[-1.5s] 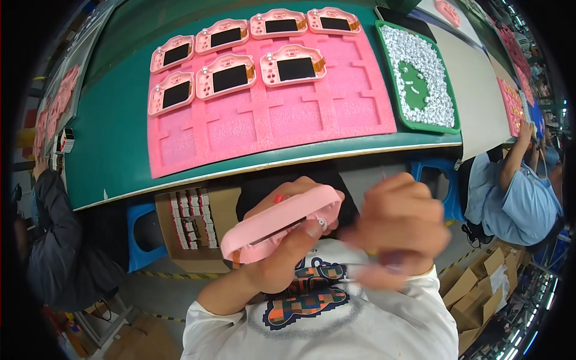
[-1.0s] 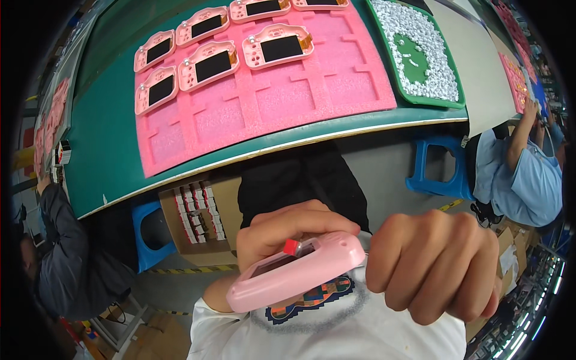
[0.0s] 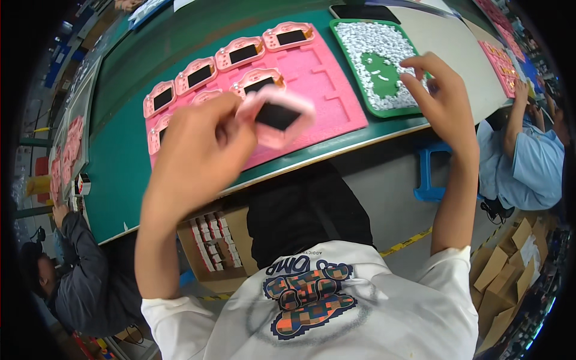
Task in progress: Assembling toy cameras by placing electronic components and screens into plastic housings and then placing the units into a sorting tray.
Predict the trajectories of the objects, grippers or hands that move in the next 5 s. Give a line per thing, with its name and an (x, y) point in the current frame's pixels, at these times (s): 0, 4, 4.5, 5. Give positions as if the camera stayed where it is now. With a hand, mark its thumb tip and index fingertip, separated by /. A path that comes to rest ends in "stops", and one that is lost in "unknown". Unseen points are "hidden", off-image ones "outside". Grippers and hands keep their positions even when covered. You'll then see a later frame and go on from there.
pink toy camera housing with screen: (277, 115) (307, 65) stops
pink toy camera housing with screen: hidden (84, 214) (91, 195) (200, 174)
left hand: (243, 133)/(245, 129) (44, 289)/(35, 259) (102, 189)/(97, 188) (187, 182)/(186, 192)
right hand: (412, 75)/(406, 70) (340, 87)/(335, 84) (330, 105)/(323, 102) (240, 169)/(225, 168)

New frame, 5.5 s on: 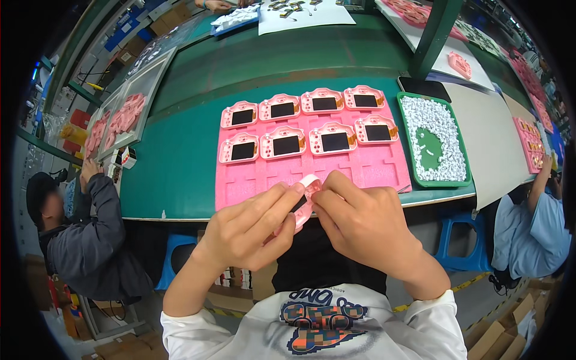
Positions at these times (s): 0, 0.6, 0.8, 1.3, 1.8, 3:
pink toy camera housing with screen: (301, 202) (296, 223) (310, 232) (319, 267) (314, 290) (213, 192)
small thin metal screwdriver: (364, 208) (401, 189) (374, 208) (366, 258) (371, 274) (357, 236)
left hand: (283, 208)/(284, 215) (315, 229)/(312, 197) (332, 230)/(339, 208) (344, 264)/(359, 234) (345, 283)/(364, 248) (215, 210)/(222, 197)
right hand: (331, 203)/(326, 198) (337, 219)/(324, 211) (402, 289)/(393, 285) (483, 268)/(448, 290) (475, 303)/(440, 316) (428, 242)/(415, 260)

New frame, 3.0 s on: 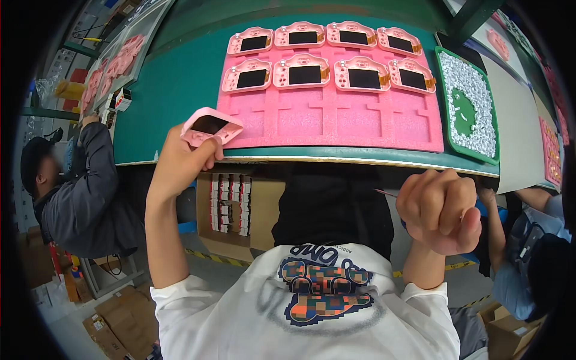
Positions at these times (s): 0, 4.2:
pink toy camera housing with screen: (212, 127) (245, 124)
left hand: (213, 148)/(222, 133) (74, 290)/(54, 274)
right hand: (474, 219)/(447, 236) (523, 195)/(537, 174)

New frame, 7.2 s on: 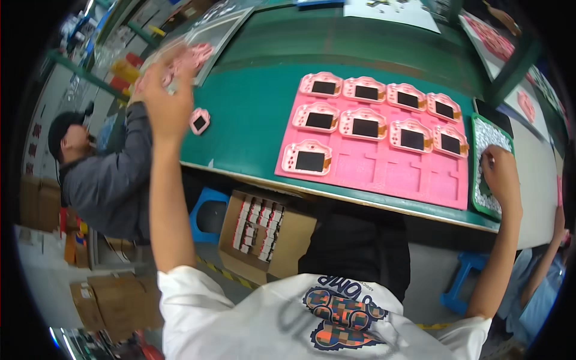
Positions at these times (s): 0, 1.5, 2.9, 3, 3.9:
pink toy camera housing with screen: (200, 121) (392, 189) (382, 262) (382, 260) (335, 207)
small thin metal screwdriver: hidden (428, 226) (421, 278) (422, 279) hidden
left hand: (189, 65)/(182, 52) (353, 205)/(364, 206) (393, 265)/(410, 254) (393, 267)/(410, 257) (312, 210)/(328, 187)
right hand: (486, 161)/(487, 158) (397, 201)/(399, 190) (497, 331)/(463, 330) (493, 333)/(462, 334) (489, 192)/(489, 190)

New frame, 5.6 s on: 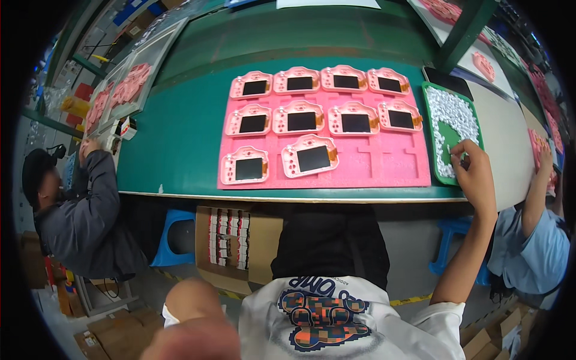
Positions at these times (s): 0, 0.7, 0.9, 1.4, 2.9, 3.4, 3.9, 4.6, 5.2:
pink toy camera housing with screen: hidden hidden hidden hidden (135, 151) (133, 150) (173, 137) (243, 147) (347, 181)
right hand: (455, 159)/(454, 154) (456, 153)/(453, 150) (456, 155)/(454, 151) (456, 153)/(453, 149) (455, 149)/(451, 145) (452, 145)/(451, 143) (453, 144)/(453, 142) (366, 177)/(365, 171) (357, 200)/(354, 191)

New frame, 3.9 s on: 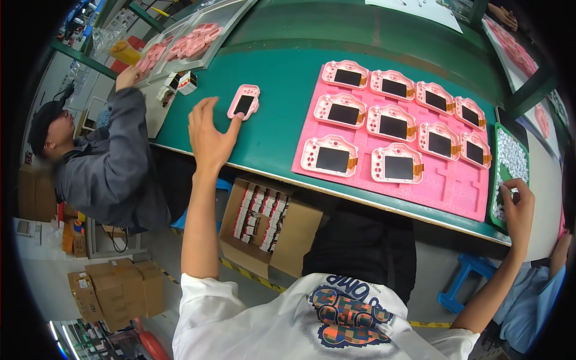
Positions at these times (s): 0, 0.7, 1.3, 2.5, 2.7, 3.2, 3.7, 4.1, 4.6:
pink toy camera housing with screen: (397, 166) (397, 166) (397, 166) (397, 166) (397, 166) (397, 166) (397, 166) (398, 167) (384, 165)
pink toy camera housing with screen: (244, 103) (357, 139) (449, 206) (396, 287) (396, 292) (415, 248) (434, 180) (438, 181) (438, 181)
small thin metal screwdriver: hidden hidden (440, 255) (457, 301) (455, 306) hidden hidden hidden hidden
left hand: (239, 114)/(221, 99) (341, 147)/(357, 112) (405, 216)/(451, 210) (416, 291)/(443, 279) (420, 291)/(446, 280) (397, 234)/(415, 221) (426, 158)/(412, 151) (403, 172)/(402, 165) (365, 177)/(369, 175)
right hand: (506, 190)/(506, 189) (454, 204)/(459, 200) (435, 222)/(440, 214) unknown

